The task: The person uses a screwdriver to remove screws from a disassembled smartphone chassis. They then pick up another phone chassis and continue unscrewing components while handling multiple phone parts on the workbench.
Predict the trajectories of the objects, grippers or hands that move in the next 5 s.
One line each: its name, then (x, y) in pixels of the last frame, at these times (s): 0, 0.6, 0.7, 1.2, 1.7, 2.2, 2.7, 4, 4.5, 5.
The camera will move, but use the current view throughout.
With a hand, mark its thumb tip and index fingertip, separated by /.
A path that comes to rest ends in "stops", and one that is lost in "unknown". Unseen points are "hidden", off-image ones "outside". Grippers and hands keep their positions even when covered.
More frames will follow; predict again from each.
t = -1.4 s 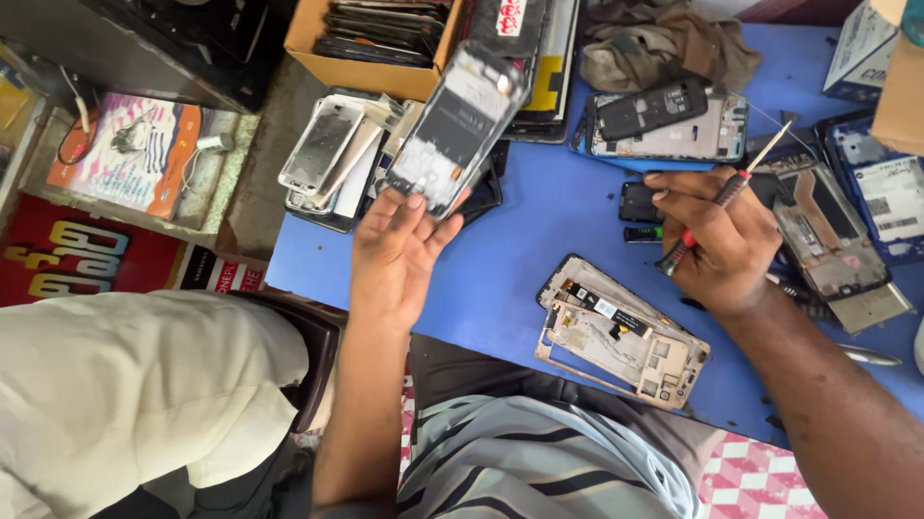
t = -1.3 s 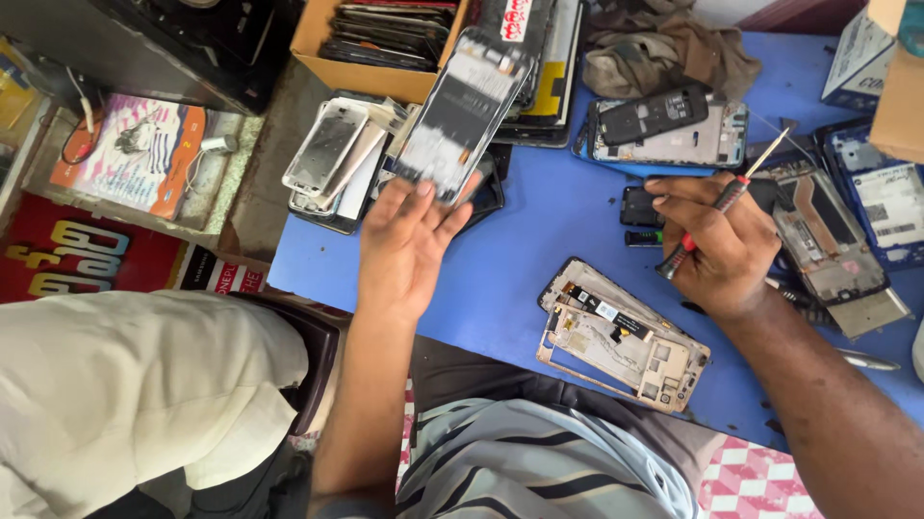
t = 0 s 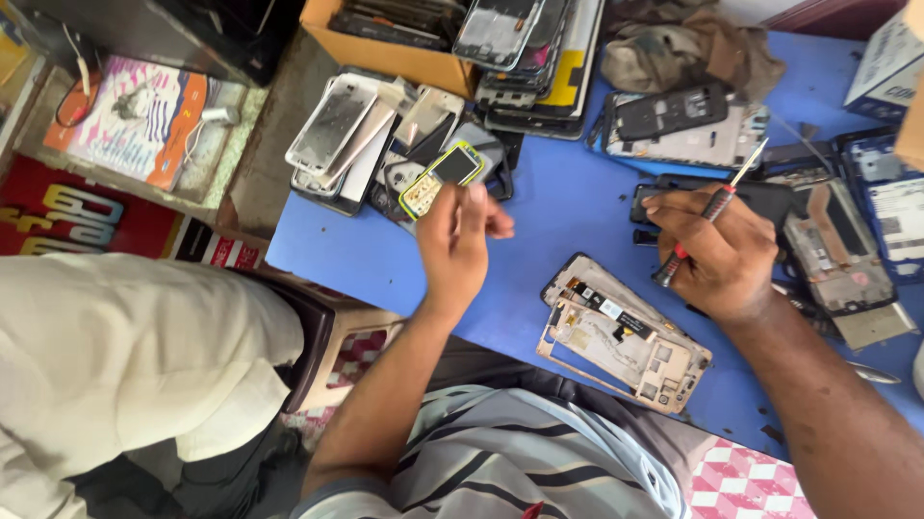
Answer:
yellow keypad phone with black frame: (442, 179) (442, 179) (442, 179) (453, 184) (458, 182) (502, 276) (498, 271) (522, 280) stops
left hand: (479, 191)/(488, 211) (462, 226)/(424, 152) (463, 226)/(429, 151) (456, 227)/(433, 147) (463, 223)/(442, 161) (510, 312)/(486, 260) (498, 316)/(477, 259) (510, 307)/(507, 260) (524, 324)/(511, 256) (515, 315)/(501, 263)

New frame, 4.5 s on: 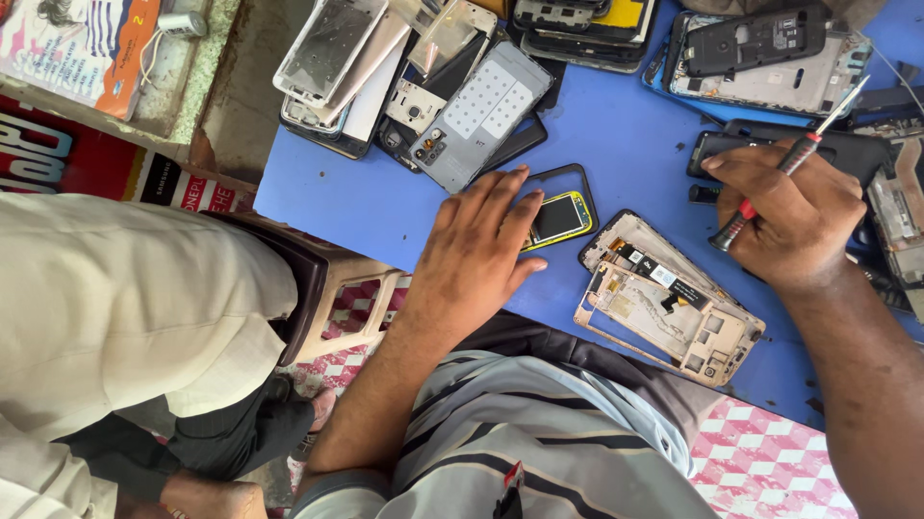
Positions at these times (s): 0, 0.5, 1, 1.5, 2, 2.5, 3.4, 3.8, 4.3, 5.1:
red and black screwdriver: (788, 163) (786, 161) (787, 162) (766, 161) (753, 156) (740, 164) (747, 164) (751, 155) (752, 153) (758, 146)
yellow keypad phone with black frame: (543, 223) (540, 225) (540, 229) (469, 121) (459, 120) (461, 108) stops
stack of white and rose-gold phone panels: (331, 48) (331, 48) (331, 48) (331, 48) (331, 48) (323, 49) (312, 30) (323, 34) (331, 27) (280, 15)
left hand: (540, 271)/(534, 194) (531, 260)/(520, 202) (527, 261)/(514, 206) (468, 160)/(433, 110) (459, 164)/(413, 119) (358, 110)/(276, 42) (321, 67)/(276, 18) (345, 75)/(293, 30) (357, 81)/(295, 30) (306, 43)/outside
right hand: (737, 172)/(721, 162) (730, 175)/(718, 162) (734, 171)/(718, 162) (721, 171)/(703, 160) (707, 174)/(687, 159) (697, 180)/(678, 168) (707, 180)/(690, 166) (707, 175)/(691, 160) (705, 181)/(692, 161) (722, 182)/(705, 159)

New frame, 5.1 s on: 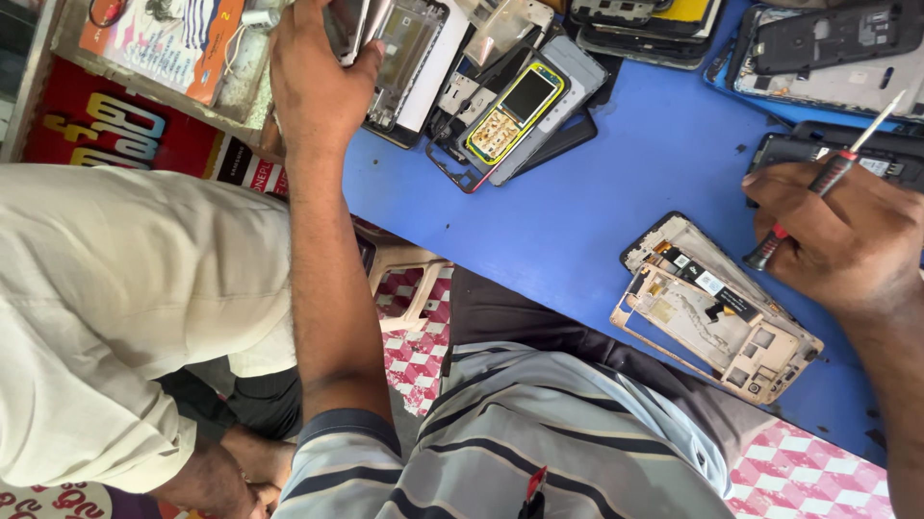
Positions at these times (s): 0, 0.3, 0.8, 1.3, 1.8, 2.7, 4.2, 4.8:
red and black screwdriver: (824, 179) (824, 183) (826, 182) (821, 185) (820, 191) (804, 182) (825, 200) outside
stack of white and rose-gold phone panels: (355, 24) (389, 33) (403, 36) (379, 35) (350, 37) (507, 88) (518, 94) (518, 94)
silver phone chassis with yellow strips: (403, 65) (403, 65) (403, 65) (403, 65) (403, 65) (403, 65) (406, 52) (735, 141)
left hand: (375, 50)/outside (397, 62)/(363, 4) (419, 83)/(370, 18) (401, 64)/(359, 10) (375, 59)/(328, 17) (523, 175)/(456, 91) (367, 109)/(359, 90) (701, 180)/(674, 24)
right hand: (781, 212)/(764, 188) (770, 209)/(758, 184) (778, 210)/(763, 188) (777, 217)/(759, 190) (766, 208)/(753, 187) (769, 178)/(738, 170) (764, 208)/(755, 192) (823, 217)/(891, 179)

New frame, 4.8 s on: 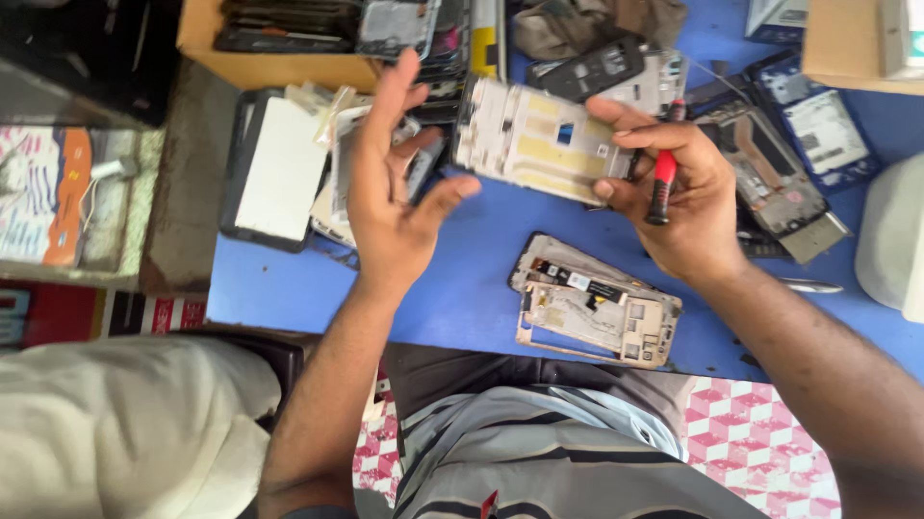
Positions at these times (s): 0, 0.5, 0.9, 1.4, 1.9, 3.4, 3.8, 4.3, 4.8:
red and black screwdriver: (666, 166) (628, 174) (667, 157) (619, 167) (624, 168) (626, 170) (625, 166) (617, 165) (616, 170)
silver phone chassis with yellow strips: (543, 141) (536, 73) (549, 102) (564, 115) (554, 123) (547, 139) (548, 140) (545, 143) (542, 147)
left hand: (470, 198)/(402, 88) (535, 85)/(567, 55) (537, 90)/(569, 70) (529, 79)/(561, 65) (525, 80)/(558, 70) (524, 85)/(558, 84) (523, 87)/(560, 86) (525, 92)/(557, 87) (523, 93)/(556, 93)
right hand: (595, 188)/(620, 147) (583, 206)/(599, 156) (670, 173)/(657, 125) (592, 154)/(599, 127) (594, 150)/(598, 135) (579, 160)/(589, 145) (579, 153)/(585, 137) (575, 152)/(578, 134) (572, 157)/(576, 135)

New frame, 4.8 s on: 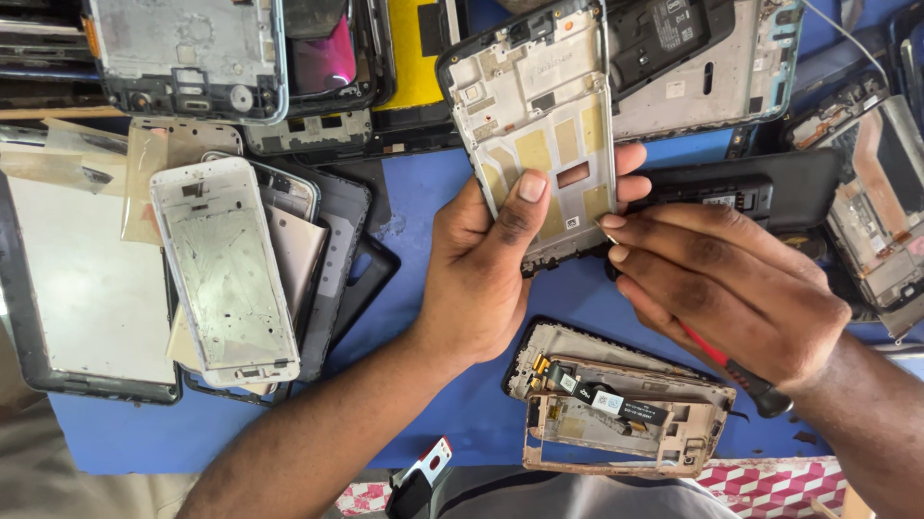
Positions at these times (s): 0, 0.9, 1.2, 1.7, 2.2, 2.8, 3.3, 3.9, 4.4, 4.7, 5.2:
red and black screwdriver: (694, 332) (714, 336) (707, 335) (700, 339) (701, 338) (757, 394) (886, 347) (853, 267) (869, 251) (849, 244) (820, 273)
silver phone chassis with yellow strips: (534, 136) (538, 139) (544, 140) (539, 141) (540, 141) (581, 170) (631, 209) (629, 235) (650, 253) (653, 260) (646, 255)
left hand: (529, 179)/(583, 151) (528, 180)/(585, 151) (534, 182)/(590, 158) (531, 181)/(586, 165) (531, 181)/(588, 169) (563, 210)/(611, 176) (613, 256)/(653, 208) (529, 226)/(647, 241) (581, 261)/(659, 247) (600, 286)/(658, 241) (589, 279)/(628, 245)
right hand: (610, 268)/(623, 248) (619, 275)/(636, 255) (614, 279)/(624, 257) (609, 279)/(622, 263) (610, 278)/(622, 258) (647, 362)/(682, 320) (747, 280)/(763, 287) (706, 260)/(726, 254) (761, 257)/(740, 263) (758, 244)/(747, 247) (715, 275)/(692, 248)

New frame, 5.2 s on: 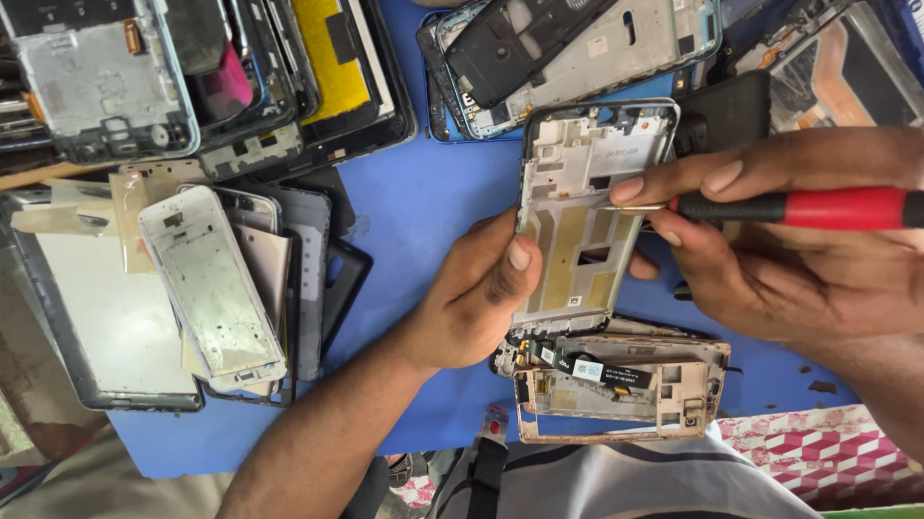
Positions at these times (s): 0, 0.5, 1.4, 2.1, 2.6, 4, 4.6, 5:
red and black screwdriver: (780, 208) (775, 222) (774, 226) (767, 224) (758, 207) (783, 214) (780, 217) (747, 229)
left hand: (521, 253)/(582, 212) (529, 254)/(586, 217) (533, 253)/(585, 225) (534, 258)/(584, 233) (532, 259)/(583, 231) (539, 255)/(587, 216) (554, 268)/(585, 206) (543, 244)/(574, 186)
right hand: (672, 227)/(648, 204) (683, 222)/(650, 196) (674, 224)/(644, 209) (672, 224)/(642, 209) (680, 218)/(693, 183) (672, 200)/(696, 176) (674, 203)/(702, 176) (634, 208)/(666, 199)

